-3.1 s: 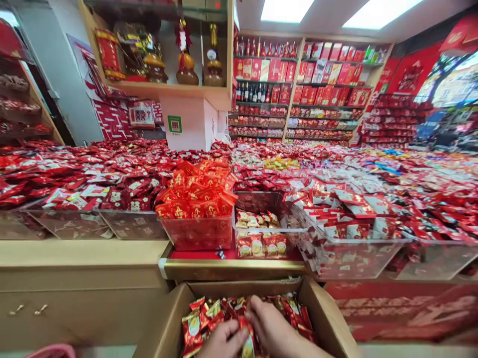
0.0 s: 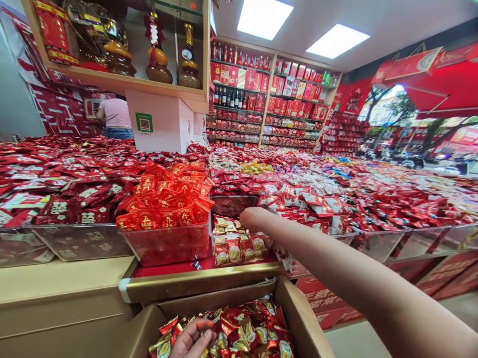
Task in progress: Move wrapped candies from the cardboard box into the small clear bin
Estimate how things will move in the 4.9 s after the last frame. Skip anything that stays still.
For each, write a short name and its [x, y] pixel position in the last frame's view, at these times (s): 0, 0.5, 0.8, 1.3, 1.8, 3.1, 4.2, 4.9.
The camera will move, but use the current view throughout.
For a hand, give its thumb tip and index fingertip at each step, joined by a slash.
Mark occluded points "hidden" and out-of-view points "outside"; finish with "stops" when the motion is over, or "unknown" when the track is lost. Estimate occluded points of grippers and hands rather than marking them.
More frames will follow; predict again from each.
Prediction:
red and gold wrapped candy: hidden hidden hidden [190, 327] [198, 333] [205, 326] hidden hidden

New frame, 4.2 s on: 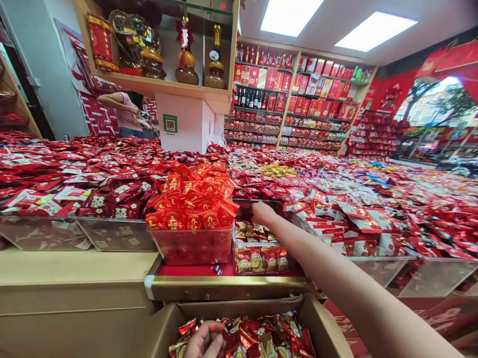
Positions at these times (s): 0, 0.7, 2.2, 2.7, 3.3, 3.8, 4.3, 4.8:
red and gold wrapped candy: hidden hidden [236, 339] [249, 316] [237, 334] [230, 340] [241, 350] [236, 339]
red and gold wrapped candy: hidden hidden hidden [204, 334] [219, 344] [210, 345] outside [213, 352]
right hand: [250, 221]/[253, 216] outside/[229, 352] outside/[234, 337] [251, 297]/[252, 306] [238, 311]/[240, 323] [236, 322]/[240, 332] [230, 348]/[235, 349] [230, 346]/[236, 342]

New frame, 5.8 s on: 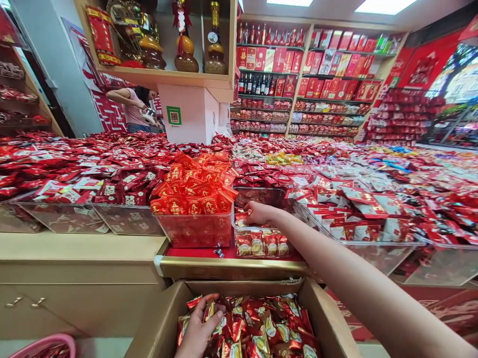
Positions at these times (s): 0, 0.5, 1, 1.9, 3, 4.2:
red and gold wrapped candy: hidden hidden hidden hidden [230, 325] [239, 309]
left hand: [219, 308]/[216, 296] [221, 309]/[219, 297] [221, 311]/[219, 298] [223, 313]/[220, 294] [226, 316]/[222, 298] [226, 316]/[222, 305]
right hand: [244, 224]/[246, 213] [246, 230]/[247, 226] [240, 214]/[235, 210] [242, 251]/[239, 255] [228, 333]/[235, 326] [231, 317]/[235, 307]

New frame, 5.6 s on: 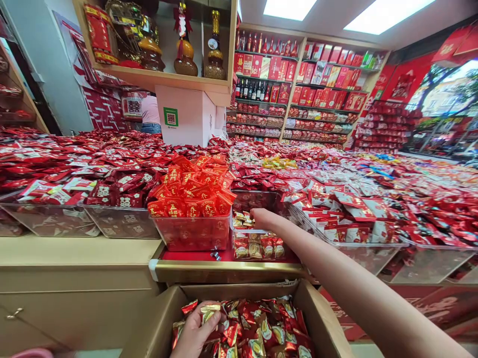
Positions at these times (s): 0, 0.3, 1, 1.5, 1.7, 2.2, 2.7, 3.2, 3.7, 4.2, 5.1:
red and gold wrapped candy: [210, 312] [212, 314] [213, 314] [206, 303] [209, 303] [218, 307] [220, 310] [259, 221] hidden hidden hidden
left hand: [220, 311]/[220, 309] [221, 311]/[221, 311] [221, 313]/[221, 309] [212, 303]/[213, 294] [212, 303]/[215, 292] [214, 300]/[223, 289] [215, 303]/[218, 298] [211, 303]/[215, 300] [222, 314]/[223, 311] [223, 316]/[224, 314] [222, 319]/[223, 315]

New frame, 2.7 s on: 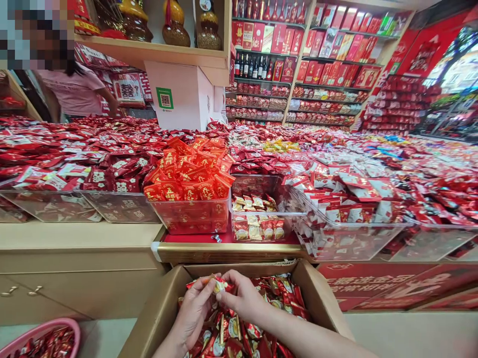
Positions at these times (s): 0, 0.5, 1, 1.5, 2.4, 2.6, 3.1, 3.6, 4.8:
red and gold wrapped candy: [220, 286] [257, 202] hidden hidden hidden hidden hidden hidden hidden
left hand: [214, 280]/[217, 276] [212, 280]/[215, 277] [222, 290]/[223, 287] [223, 292]/[224, 289] [222, 294]/[223, 291] [223, 293]/[224, 291] stops
right hand: [219, 296]/[220, 286] [250, 211]/[248, 198] [247, 191]/[248, 189] [255, 191]/[257, 188] [257, 194]/[257, 190] [261, 193]/[261, 190] [247, 199]/[247, 195] [236, 201]/[234, 195] unknown

